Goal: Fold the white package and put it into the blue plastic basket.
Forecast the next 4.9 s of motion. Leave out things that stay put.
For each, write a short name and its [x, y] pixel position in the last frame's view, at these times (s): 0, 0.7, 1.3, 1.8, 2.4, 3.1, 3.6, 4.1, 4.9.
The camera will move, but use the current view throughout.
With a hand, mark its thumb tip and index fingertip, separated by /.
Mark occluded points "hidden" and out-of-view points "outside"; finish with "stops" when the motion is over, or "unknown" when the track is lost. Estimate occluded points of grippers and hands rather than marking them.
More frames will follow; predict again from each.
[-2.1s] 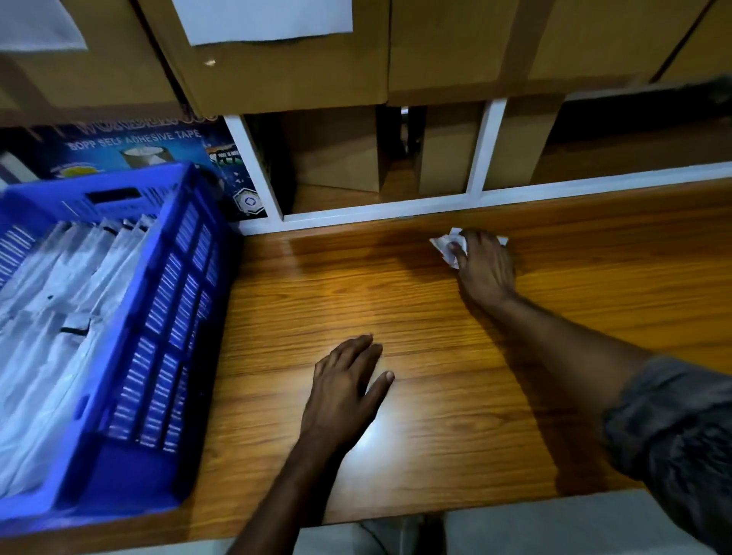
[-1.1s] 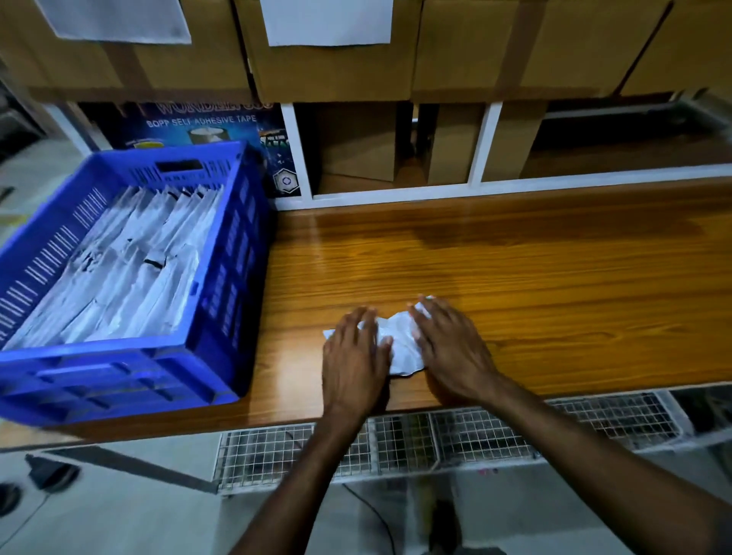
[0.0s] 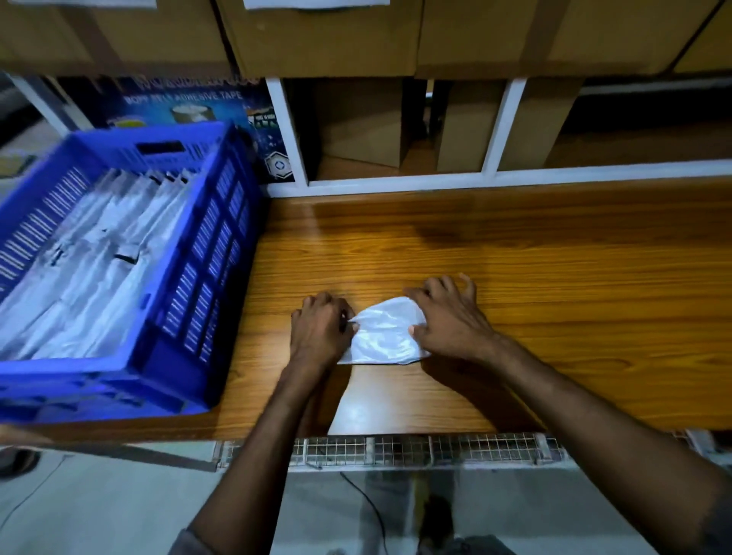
white plastic package: [385, 332] [393, 360] [396, 355] [391, 387] [396, 375] [401, 376] [392, 394] [349, 439] outside
left hand: [356, 323]/[349, 313] [374, 358]/[373, 329] [384, 368]/[350, 318] [376, 446]/[363, 374] [339, 344]/[329, 311] [370, 383]/[357, 342] [295, 407]/[296, 381] [222, 451]/[229, 427] outside
right hand: [414, 329]/[409, 292] [400, 359]/[396, 328] [425, 363]/[446, 317] [400, 447]/[413, 373] [450, 357]/[438, 323] [426, 383]/[448, 341] [368, 454]/[387, 367] [413, 497]/[383, 426] outside

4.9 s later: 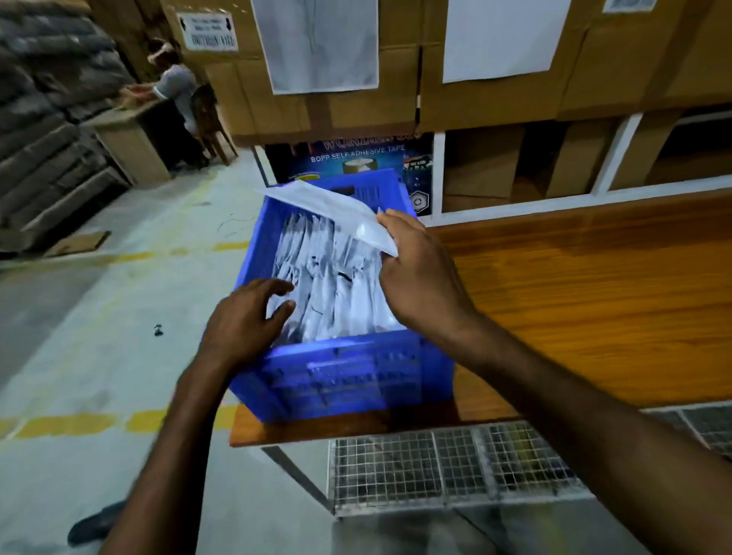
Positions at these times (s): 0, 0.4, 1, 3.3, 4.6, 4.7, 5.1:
white plastic package: [341, 213] [365, 253] [371, 234] [380, 277] [375, 253] stops
left hand: [290, 304]/[291, 290] [310, 273]/[312, 272] [310, 274]/[305, 276] [310, 273]/[307, 272] [330, 321]/[334, 271] [328, 324]/[324, 269] [328, 278]/[313, 255]
right hand: [393, 258]/[380, 213] [395, 281]/[409, 279] [392, 294]/[413, 265] [413, 306]/[390, 266] [348, 320]/[363, 280] [340, 308]/[354, 269] [321, 257]/[340, 252]

